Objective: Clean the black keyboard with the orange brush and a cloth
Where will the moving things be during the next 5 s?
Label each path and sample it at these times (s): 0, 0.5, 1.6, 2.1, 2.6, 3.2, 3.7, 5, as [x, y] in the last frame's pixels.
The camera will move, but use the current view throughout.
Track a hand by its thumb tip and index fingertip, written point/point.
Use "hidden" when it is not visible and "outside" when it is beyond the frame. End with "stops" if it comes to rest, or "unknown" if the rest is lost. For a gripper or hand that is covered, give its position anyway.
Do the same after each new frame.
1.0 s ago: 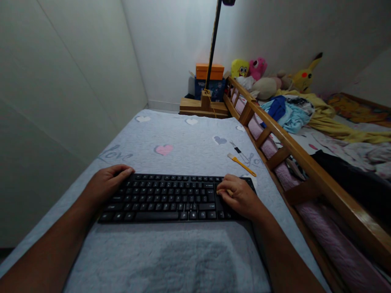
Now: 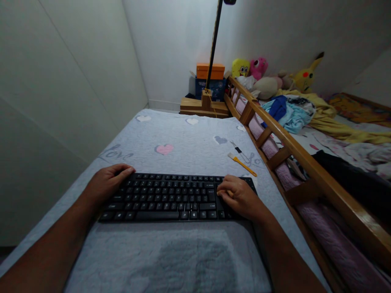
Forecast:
small orange cleaning brush: [228, 193] [228, 188] [227, 190] [234, 196] [238, 208] [238, 206] [238, 217] [238, 217]
right hand: [221, 191]/[219, 196] [221, 187]/[219, 191] [221, 188]/[219, 193] [227, 194]/[224, 199] [230, 204]/[227, 209] [231, 204]/[228, 209] [231, 214]/[228, 219] [230, 213]/[228, 219]

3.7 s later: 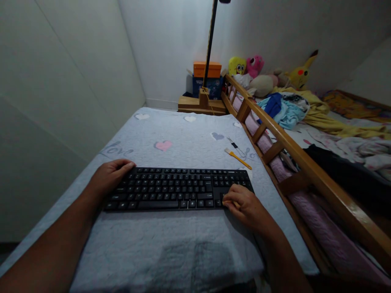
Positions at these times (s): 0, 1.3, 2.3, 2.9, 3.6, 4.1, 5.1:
small orange cleaning brush: [233, 203] [232, 204] [225, 205] [237, 206] [242, 206] stops
right hand: [226, 201]/[224, 206] [226, 201]/[223, 205] [221, 201]/[217, 207] [229, 201]/[226, 206] [233, 201]/[229, 206] stops

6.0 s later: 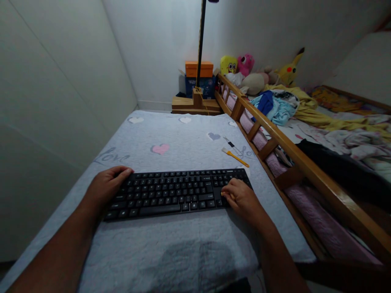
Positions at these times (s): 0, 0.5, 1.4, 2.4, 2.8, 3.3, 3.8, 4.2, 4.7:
small orange cleaning brush: [230, 195] [233, 200] [233, 198] [232, 199] [233, 201] [234, 203] [230, 194] [231, 193] [233, 200]
right hand: [225, 192]/[222, 196] [226, 198]/[224, 201] [227, 197]/[225, 200] [227, 196]/[224, 200] [229, 199]/[225, 204] [228, 201]/[225, 205] [225, 192]/[222, 196] [226, 192]/[223, 196] [228, 198]/[225, 202]

